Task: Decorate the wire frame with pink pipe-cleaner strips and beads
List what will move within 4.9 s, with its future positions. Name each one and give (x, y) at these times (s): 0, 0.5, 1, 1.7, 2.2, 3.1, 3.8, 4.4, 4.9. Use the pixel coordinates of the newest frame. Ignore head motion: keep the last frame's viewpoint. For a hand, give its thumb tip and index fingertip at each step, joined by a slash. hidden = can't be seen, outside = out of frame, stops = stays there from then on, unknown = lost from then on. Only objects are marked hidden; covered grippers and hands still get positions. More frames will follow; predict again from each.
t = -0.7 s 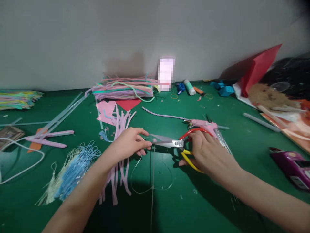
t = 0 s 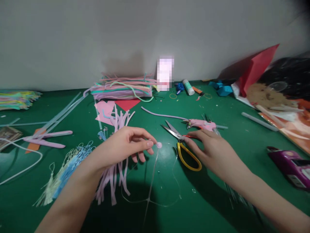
looped wire frame: (153, 176) (157, 174) (158, 172) (149, 169) (150, 168) (148, 171) (148, 172) (150, 170) (150, 152)
left hand: (157, 144)/(158, 146) (161, 141)/(155, 145) (162, 143)/(155, 145) (162, 149)/(157, 148) (161, 154)/(158, 155) (160, 159)/(159, 157) (161, 161)/(160, 159) (163, 157)/(160, 154) (145, 143)/(146, 146)
right hand: (185, 140)/(185, 140) (158, 143)/(158, 146) (157, 139)/(160, 148) (157, 139)/(158, 143) (162, 143)/(163, 147) (160, 147)/(160, 150) (162, 152)/(164, 152) (156, 147)/(161, 148) (156, 129)/(159, 131)

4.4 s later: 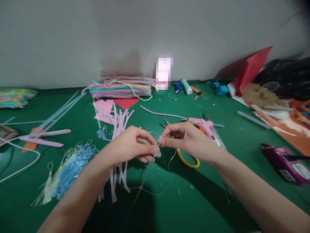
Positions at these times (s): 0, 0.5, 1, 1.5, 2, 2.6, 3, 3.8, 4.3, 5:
looped wire frame: (150, 167) (149, 149) (148, 139) (111, 127) (111, 126) (131, 126) (146, 123) (149, 122) (153, 124) (145, 126)
pink pipe cleaner: hidden hidden (117, 144) (117, 144) (119, 145) hidden hidden (176, 164) (175, 153) (177, 132)
left hand: (163, 154)/(160, 151) (145, 141)/(146, 144) (152, 158)/(150, 160) (118, 142)/(117, 146) (114, 141)/(119, 142) (129, 145)/(135, 145) (137, 152)/(143, 163) (137, 149)/(139, 150) (140, 153)/(141, 153) (137, 151)/(136, 150)
right hand: (156, 144)/(161, 145) (155, 127)/(159, 128) (146, 110)/(153, 114) (151, 104)/(148, 104) (141, 138)/(140, 139) (172, 143)/(177, 142) (153, 148)/(161, 149) (152, 147)/(162, 146) (143, 152)/(158, 144) unknown

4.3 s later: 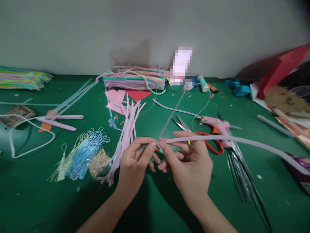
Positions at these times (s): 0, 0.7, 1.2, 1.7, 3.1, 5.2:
looped wire frame: (171, 115) (162, 117) (162, 120) (162, 120) (166, 123) (171, 119)
pink pipe cleaner: hidden (225, 117) (214, 118) (196, 136) (193, 108) (188, 125)
left hand: (156, 143)/(156, 144) (152, 141)/(150, 141) (152, 141)/(150, 142) (152, 140)/(150, 141) (159, 143)/(155, 146) (154, 146)/(155, 148)

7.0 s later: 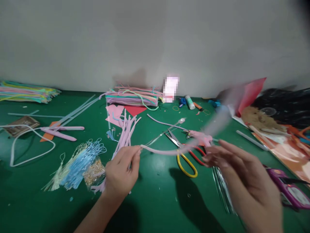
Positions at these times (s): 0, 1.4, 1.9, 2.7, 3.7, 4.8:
looped wire frame: (161, 135) (150, 123) (185, 151) (190, 157) (168, 136) (162, 133)
pink pipe cleaner: (199, 141) (157, 190) (162, 162) (162, 173) (152, 120) (207, 160)
left hand: (138, 154)/(142, 150) (143, 146)/(143, 150) (156, 164)/(156, 172) (165, 173)/(162, 178) (148, 157)/(154, 155) (152, 153)/(149, 156)
right hand: (219, 169)/(216, 145) (148, 160)/(143, 157) (159, 161)/(158, 161) (159, 168)/(157, 169) (162, 151)/(155, 151) (159, 152)/(155, 153)

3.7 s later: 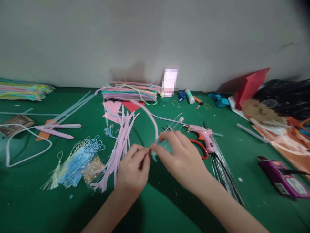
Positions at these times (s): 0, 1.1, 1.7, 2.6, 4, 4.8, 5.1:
looped wire frame: (167, 131) (161, 129) (155, 126) (158, 126) (181, 141) (171, 128) (168, 124)
pink pipe cleaner: (150, 116) (207, 155) (182, 156) (168, 129) (160, 169) (157, 170) (156, 167)
left hand: (147, 154)/(153, 152) (150, 150)/(148, 153) (146, 147)/(145, 150) (149, 149)/(148, 153) (158, 165)/(160, 173) (149, 151)/(150, 151) (148, 149)/(149, 149)
right hand: (161, 147)/(154, 148) (158, 148)/(154, 150) (188, 147)/(180, 143) (171, 162)/(162, 155) (162, 161)/(163, 168) (152, 151)/(154, 155) (150, 150)/(149, 154)

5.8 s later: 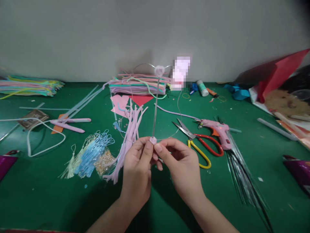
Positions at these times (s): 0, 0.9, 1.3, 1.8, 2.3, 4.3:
looped wire frame: (156, 109) (155, 113) (166, 120) (181, 121) (185, 123) (156, 113)
pink pipe cleaner: (157, 149) (158, 146) (161, 147) (162, 143) (164, 146) (176, 158)
left hand: (154, 138)/(155, 145) (155, 139)/(152, 145) (159, 148)/(157, 154) (158, 147)/(155, 142) (157, 147)/(161, 142) (154, 139)/(151, 137)
right hand: (153, 145)/(156, 149) (156, 145)/(157, 146) (159, 142)/(161, 143) (166, 142)/(160, 142) (169, 145)/(163, 148) (206, 181)/(196, 177)

